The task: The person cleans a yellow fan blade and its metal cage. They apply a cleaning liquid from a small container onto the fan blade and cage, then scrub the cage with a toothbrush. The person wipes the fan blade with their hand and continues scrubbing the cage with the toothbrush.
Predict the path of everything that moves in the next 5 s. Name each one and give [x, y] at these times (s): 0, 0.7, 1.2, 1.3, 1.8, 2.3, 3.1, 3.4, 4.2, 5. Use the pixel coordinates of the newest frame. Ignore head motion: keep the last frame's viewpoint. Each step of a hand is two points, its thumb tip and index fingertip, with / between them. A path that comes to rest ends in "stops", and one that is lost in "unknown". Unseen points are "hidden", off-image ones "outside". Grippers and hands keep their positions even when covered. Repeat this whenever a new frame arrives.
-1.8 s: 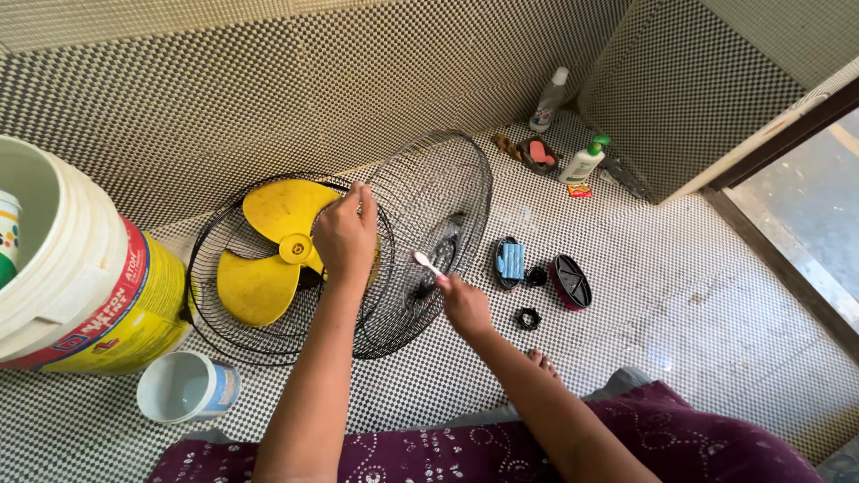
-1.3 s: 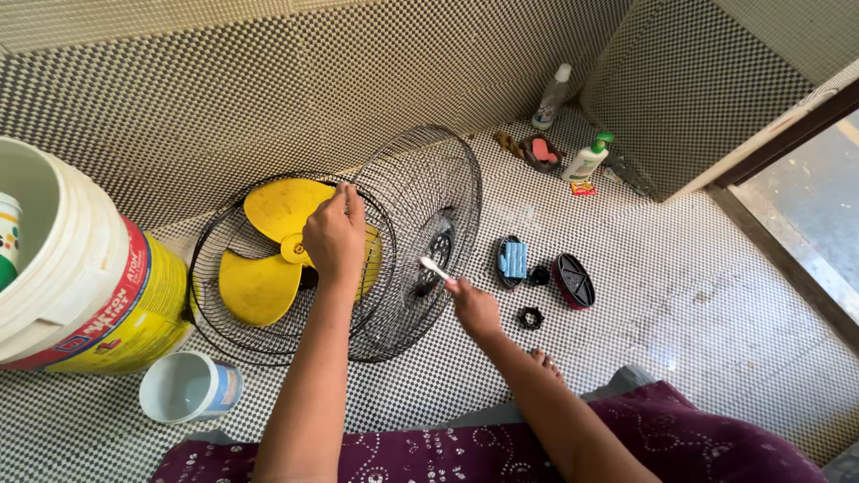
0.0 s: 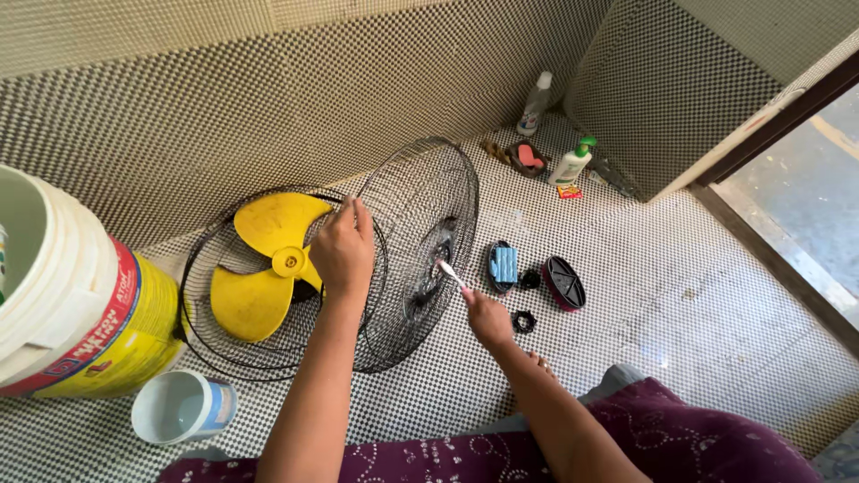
pink and white toothbrush: [458, 280] [448, 268] [439, 270] [438, 274] [430, 229] [415, 238] [412, 242] [415, 240] [415, 243] [395, 258]
left hand: [361, 200]/[351, 195] [366, 200]/[346, 192] [383, 215]/[326, 200] [384, 216]/[329, 202] [381, 203]/[355, 219] [371, 205]/[390, 209] [377, 202]/[402, 213] [377, 204]/[400, 213] [380, 205]/[400, 214] [363, 202]/[381, 213]
right hand: [467, 288]/[474, 296] [447, 285]/[438, 302] [440, 282]/[436, 302] [440, 287]/[434, 309] [436, 247]/[433, 263] [425, 250]/[433, 268] [427, 251]/[447, 262] [428, 250]/[451, 265] [432, 250]/[457, 259] [415, 265]/[441, 277]

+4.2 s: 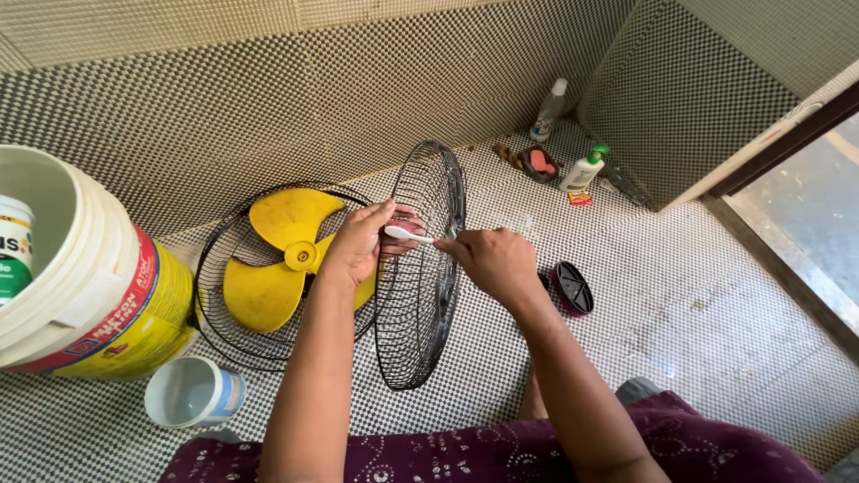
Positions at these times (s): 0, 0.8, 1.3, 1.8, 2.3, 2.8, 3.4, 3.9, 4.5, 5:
black wire fan guard with center badge: [420, 264] [412, 260] [415, 259] [421, 253] [431, 251] [428, 258] [392, 255] [410, 249] [432, 255] [404, 249]
pink and white toothbrush: [423, 239] [403, 252] [387, 268] [495, 233] [463, 213] [487, 208] [436, 260] [437, 245] [456, 234] [440, 265]
left hand: [390, 200]/[409, 209] [373, 196]/[390, 208] [368, 200]/[379, 215] [397, 204]/[356, 214] [443, 228]/[397, 193] [388, 196]/[385, 215] [379, 208]/[324, 221] [392, 206]/[343, 217] [420, 205]/[381, 222] [371, 194]/[338, 217]
right hand: [440, 245]/[464, 256] [422, 260]/[446, 274] [402, 274]/[420, 279] [496, 244]/[499, 261] [469, 228]/[473, 240] [500, 215]/[501, 230] [445, 272]/[455, 282] [446, 256]/[450, 263] [459, 250]/[464, 263] [449, 276]/[454, 289]

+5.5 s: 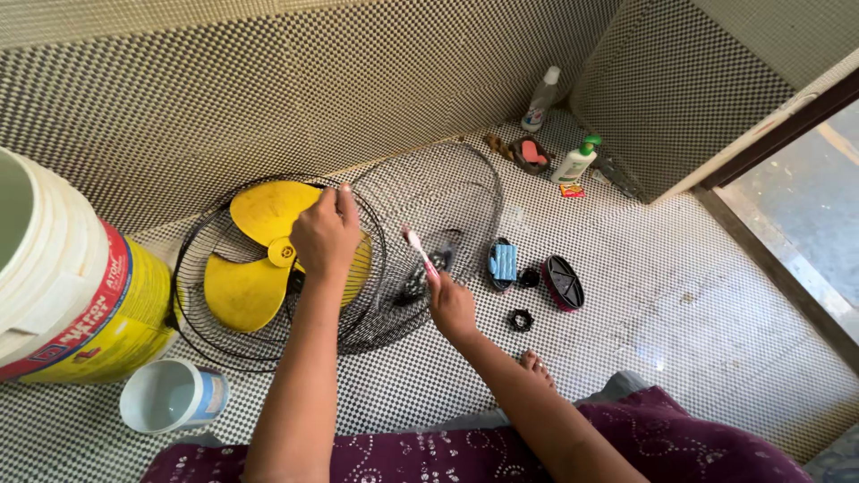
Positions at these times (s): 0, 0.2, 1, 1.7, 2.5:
black wire fan guard with center badge: [408, 247] [410, 251] [411, 251] [389, 247] [412, 248]
pink and white toothbrush: [427, 262] [424, 250] [431, 274] [427, 267] [446, 235]
left hand: [348, 189]/[339, 213] [350, 191]/[344, 216] [346, 190]/[343, 206] [324, 186]/[324, 204] [344, 189]/[343, 208]
right hand: [432, 276]/[437, 288] [432, 268]/[433, 280] [436, 285]/[441, 293] [434, 276]/[437, 284] [446, 253]/[444, 263]

